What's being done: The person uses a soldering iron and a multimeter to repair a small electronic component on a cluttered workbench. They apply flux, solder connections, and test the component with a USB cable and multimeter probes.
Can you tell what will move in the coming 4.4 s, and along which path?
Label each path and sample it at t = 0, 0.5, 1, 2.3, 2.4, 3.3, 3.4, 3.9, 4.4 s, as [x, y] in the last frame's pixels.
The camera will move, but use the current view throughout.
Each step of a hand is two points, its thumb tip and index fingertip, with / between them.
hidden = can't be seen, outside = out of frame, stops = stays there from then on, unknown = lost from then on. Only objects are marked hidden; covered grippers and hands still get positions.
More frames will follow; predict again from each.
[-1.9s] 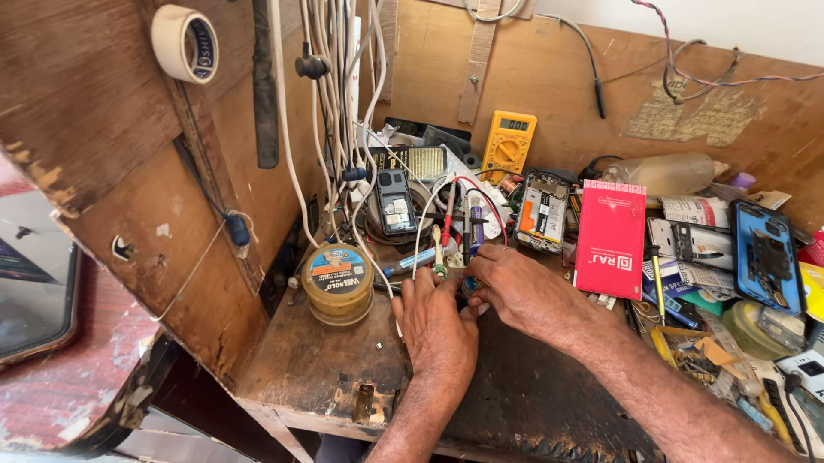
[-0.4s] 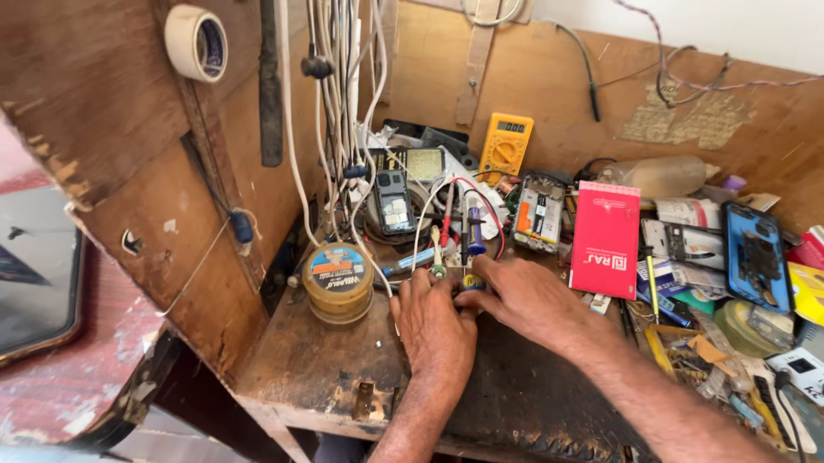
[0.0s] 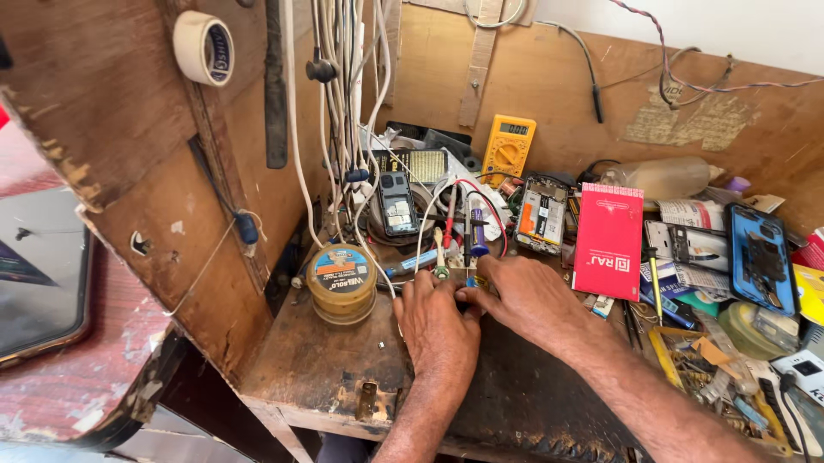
small blue and yellow flux tin: [472, 283] [474, 289] [471, 283] [467, 277] [470, 271] [305, 325] stops
dark blue-handled screwdriver: hidden hidden hidden [632, 357] [632, 357] [632, 357] [626, 352] [602, 328] [704, 294]
left hand: [472, 308]/[457, 287] [470, 305]/[456, 287] [470, 304]/[458, 280] [467, 296]/[452, 271] [470, 293]/[452, 266] [324, 346]/[279, 319] [317, 351]/[278, 331] [512, 326]/[504, 298] [499, 329]/[494, 305]
right hand: [476, 298]/[495, 286] [468, 299]/[475, 276] [469, 298]/[488, 278] [466, 277]/[489, 258] [480, 277]/[498, 252] [516, 311]/[524, 295] [560, 306]/[571, 293] [590, 338]/[593, 315] [684, 299]/[707, 293]

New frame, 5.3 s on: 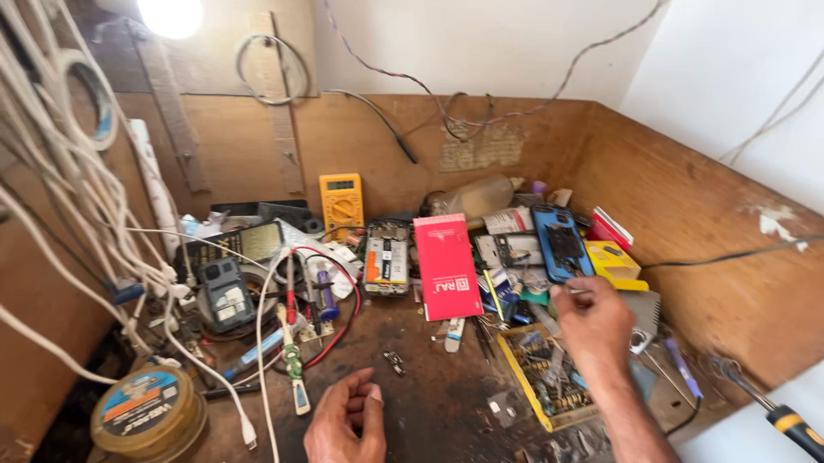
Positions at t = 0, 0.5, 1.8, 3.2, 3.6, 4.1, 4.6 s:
small circuit board: [394, 363] [394, 363] [394, 363] [369, 326] stops
purple soldering iron: [681, 367] [677, 352] [448, 367] [459, 327] [448, 332] [445, 337] [440, 342]
left hand: [374, 394]/[365, 374] [410, 382]/[400, 362] [421, 348]/[440, 356] [368, 312]/[362, 311] [366, 311]/[363, 306] stops
right hand: [557, 290]/[571, 286] [677, 365]/[700, 370] [454, 404]/[461, 368] [436, 315]/[435, 314] [424, 328]/[419, 322] [422, 335]/[419, 329] [421, 341]/[418, 332]

